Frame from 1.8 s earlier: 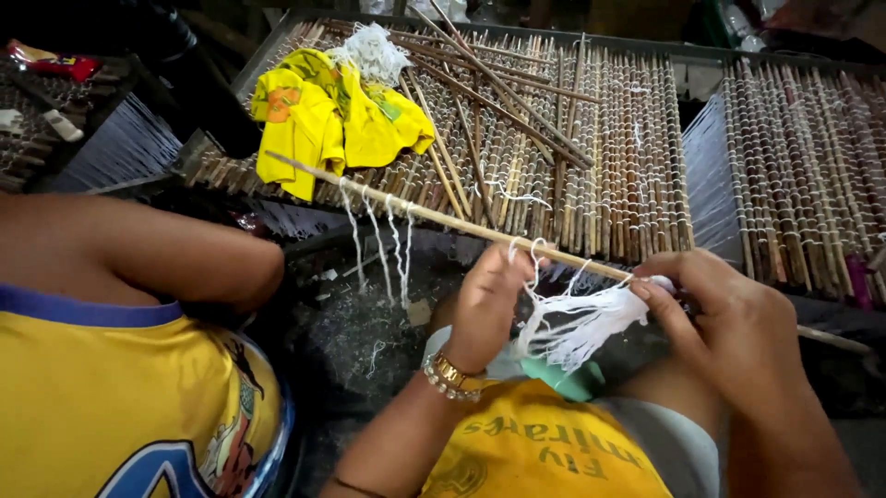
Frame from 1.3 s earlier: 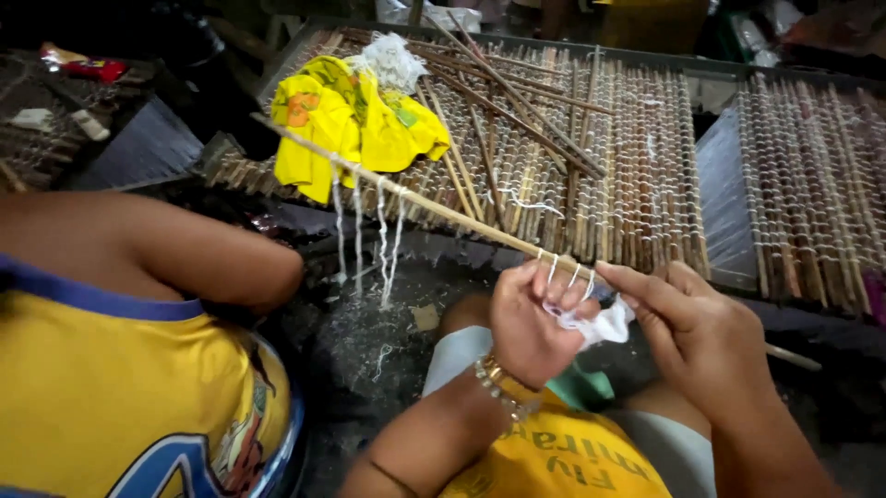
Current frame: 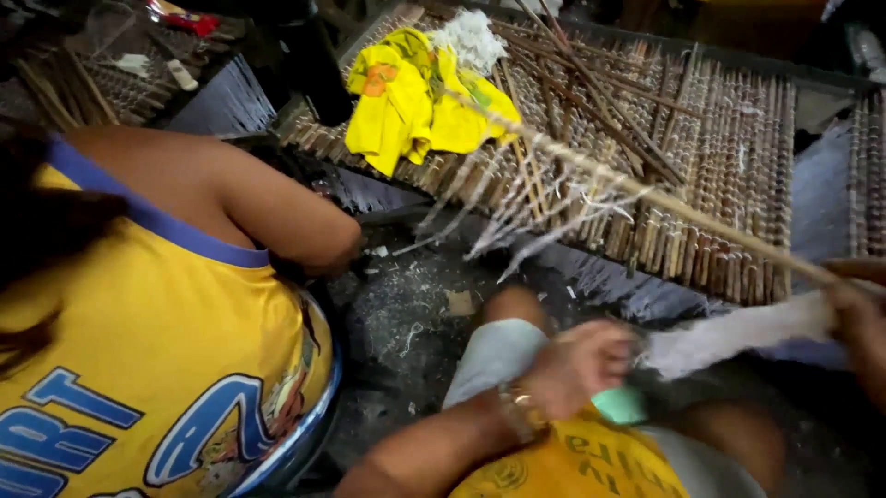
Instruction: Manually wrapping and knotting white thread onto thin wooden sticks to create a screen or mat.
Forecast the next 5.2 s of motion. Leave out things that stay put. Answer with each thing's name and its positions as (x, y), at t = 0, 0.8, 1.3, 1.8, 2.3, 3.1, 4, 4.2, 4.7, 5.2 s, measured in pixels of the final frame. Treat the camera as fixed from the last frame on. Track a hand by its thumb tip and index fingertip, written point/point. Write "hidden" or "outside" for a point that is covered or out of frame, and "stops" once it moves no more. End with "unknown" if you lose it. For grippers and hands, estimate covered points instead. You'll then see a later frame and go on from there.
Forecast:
light wooden stick with thread loops: (658, 198) (577, 253) (558, 243) (549, 219) (531, 207) (540, 218) (530, 196) (543, 203) (640, 192) (633, 200)
bundle of white thread: (734, 332) (690, 361) (686, 360) (714, 348) (713, 348) (682, 362) (688, 352) (672, 368) (718, 345) (746, 353)
left hand: (600, 329)/(608, 336) (698, 338)/(711, 337) (670, 314)/(640, 345) (694, 336)/(695, 331) (711, 357)/(676, 341) (598, 268)/(620, 259) (595, 254)/(590, 282) (544, 230)/(553, 250) (535, 251)/(550, 296) (647, 375)/(667, 345)
right hand: (806, 306)/(798, 293) (751, 343)/(751, 339) (749, 342)/(758, 342) (751, 337)/(745, 320) (763, 340)/(736, 322) (750, 341)/(760, 336) (736, 333)/(744, 328) (747, 334)/(753, 334) (834, 296)/(842, 303) (862, 282)/(839, 275)

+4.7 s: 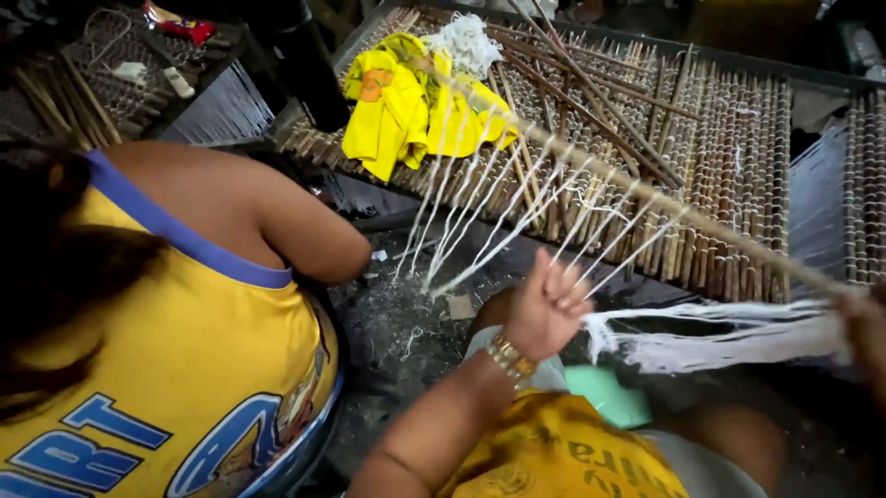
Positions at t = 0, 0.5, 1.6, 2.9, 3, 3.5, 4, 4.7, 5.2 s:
light wooden stick with thread loops: (640, 190) (632, 197) (513, 186) (504, 177) (503, 178) (506, 179) (511, 170) (511, 189) (526, 183)
bundle of white thread: (720, 343) (748, 351) (732, 366) (730, 358) (737, 362) (727, 371) (712, 375) (725, 380) (704, 367)
left hand: (533, 251)/(549, 296) (648, 375)/(667, 344) (719, 331)/(698, 357) (745, 363)/(662, 361) (738, 342)/(743, 354) (736, 349)/(739, 356) (689, 309)/(675, 334) (648, 299)/(638, 289) (572, 238)/(591, 255)
right hand: (837, 293)/(845, 299) (865, 278)/(841, 272) (783, 356)/(782, 353) (789, 349)/(774, 342) (788, 351)/(772, 337) (759, 347)/(769, 346) (771, 346)/(777, 350) (786, 349)/(775, 335) (772, 342)/(768, 336)

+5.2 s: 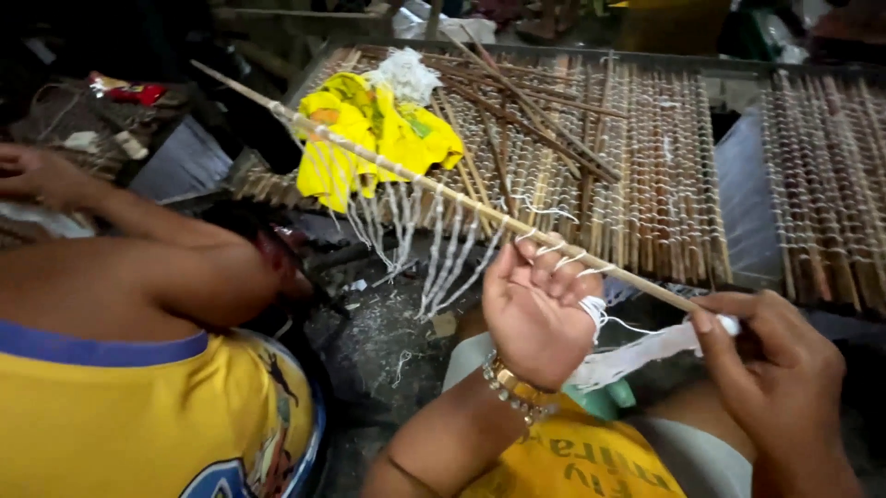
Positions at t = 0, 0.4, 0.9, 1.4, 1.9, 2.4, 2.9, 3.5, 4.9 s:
light wooden stick with thread loops: (464, 201) (515, 184) (523, 175) (440, 229) (416, 193) (417, 191) (430, 191) (440, 205) (429, 198)
bundle of white thread: (648, 349) (694, 344) (701, 337) (665, 351) (663, 336) (674, 339) (682, 331) (667, 332) hidden
left hand: (509, 246)/(528, 260) (503, 265)/(522, 305) (551, 349)/(549, 370) (665, 325)/(679, 328) (649, 320)/(652, 328) (685, 354)/(651, 321) (654, 325)/(623, 331) (638, 305)/(647, 278) (660, 319)/(669, 323)
right hand: (700, 316)/(697, 311) (747, 300)/(750, 290) (773, 287)/(772, 275) (709, 332)/(694, 314) (711, 319)/(687, 305) (703, 315)/(684, 307) (694, 313)/(699, 319) (708, 312)/(685, 306) (717, 356)/(690, 335)

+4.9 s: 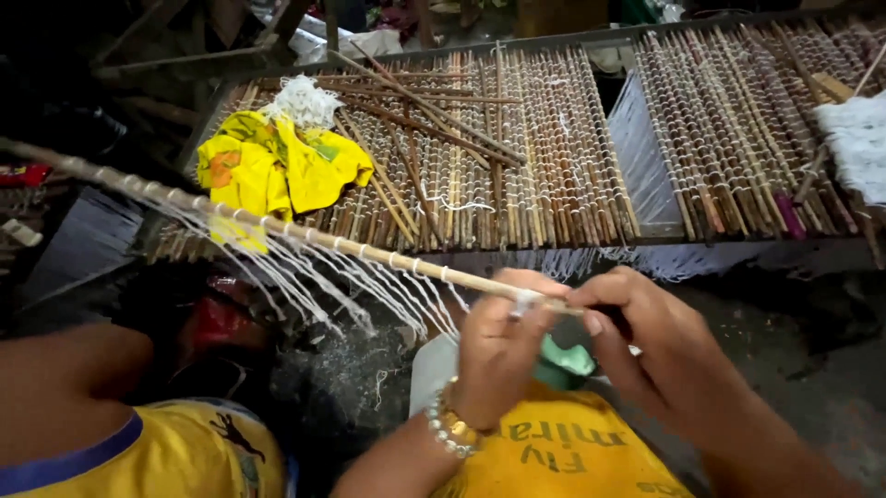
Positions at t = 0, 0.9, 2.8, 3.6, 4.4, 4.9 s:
light wooden stick with thread loops: (298, 232) (309, 249) hidden (817, 74) (774, 71) (726, 49)
left hand: (546, 296)/(557, 297) (545, 313)/(552, 298) (500, 347)/(508, 362) stops
right hand: (596, 319)/(574, 304) (590, 296)/(595, 293) outside (862, 144)/(855, 123) (822, 141)/(813, 119) (773, 101)/(751, 94)

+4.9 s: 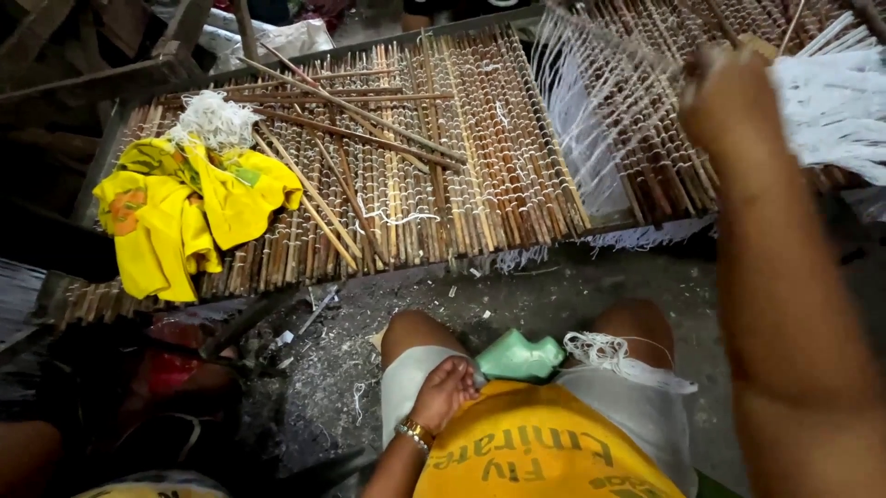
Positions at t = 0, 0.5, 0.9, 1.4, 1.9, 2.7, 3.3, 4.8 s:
light wooden stick with thread loops: (651, 28) (569, 121) (567, 123) (559, 128) (546, 129) stops
bundle of white thread: (620, 360) (620, 360) (620, 360) (620, 360) (620, 360) (620, 360) (437, 370) (233, 325)
bare pale wooden stick: (357, 111) (357, 111) (357, 111) (357, 111) hidden hidden (334, 107) (470, 281)
left hand: (463, 363)/(470, 371) (465, 366)/(473, 371) (466, 364)/(473, 369) (466, 364)/(473, 370) (464, 367)/(469, 373) (480, 365)/(487, 364) (431, 373)/(442, 381) (232, 326)/(210, 302)
right hand: (701, 86)/(679, 79) (616, 198)/(606, 172) (605, 202)/(601, 177) (589, 219)/(588, 186) (677, 232)/(660, 224) (680, 334)/(679, 335) (414, 168)/(406, 164) unknown

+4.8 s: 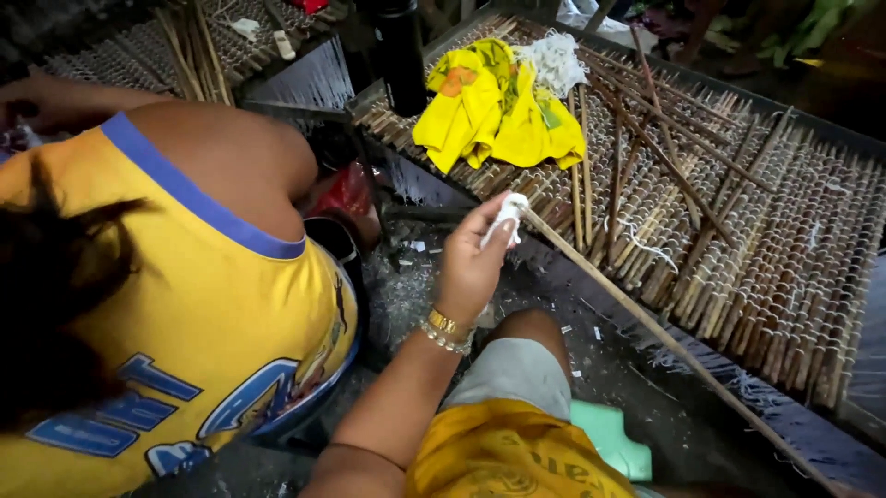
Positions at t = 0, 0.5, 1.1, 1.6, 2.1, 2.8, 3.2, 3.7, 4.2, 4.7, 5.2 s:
bundle of white thread: (504, 224) (510, 232) (571, 341) (682, 418) (690, 415) (690, 412) (678, 405) (674, 404) (674, 404) (669, 404) (677, 405)
bare pale wooden stick: (678, 351) (684, 352) (645, 347) (748, 432) (714, 399) (709, 384) (713, 378) (712, 375) (711, 375) (705, 372) (701, 368)
left hand: (505, 225)/(505, 196) (527, 236)/(519, 206) (627, 326)/(633, 315) (645, 342)/(655, 353) (712, 418)/(719, 392) (701, 403)/(711, 410) (664, 352)/(674, 366) (664, 355)/(675, 366) (664, 357)/(673, 368) (658, 355)/(667, 365) (680, 382)/(679, 376)

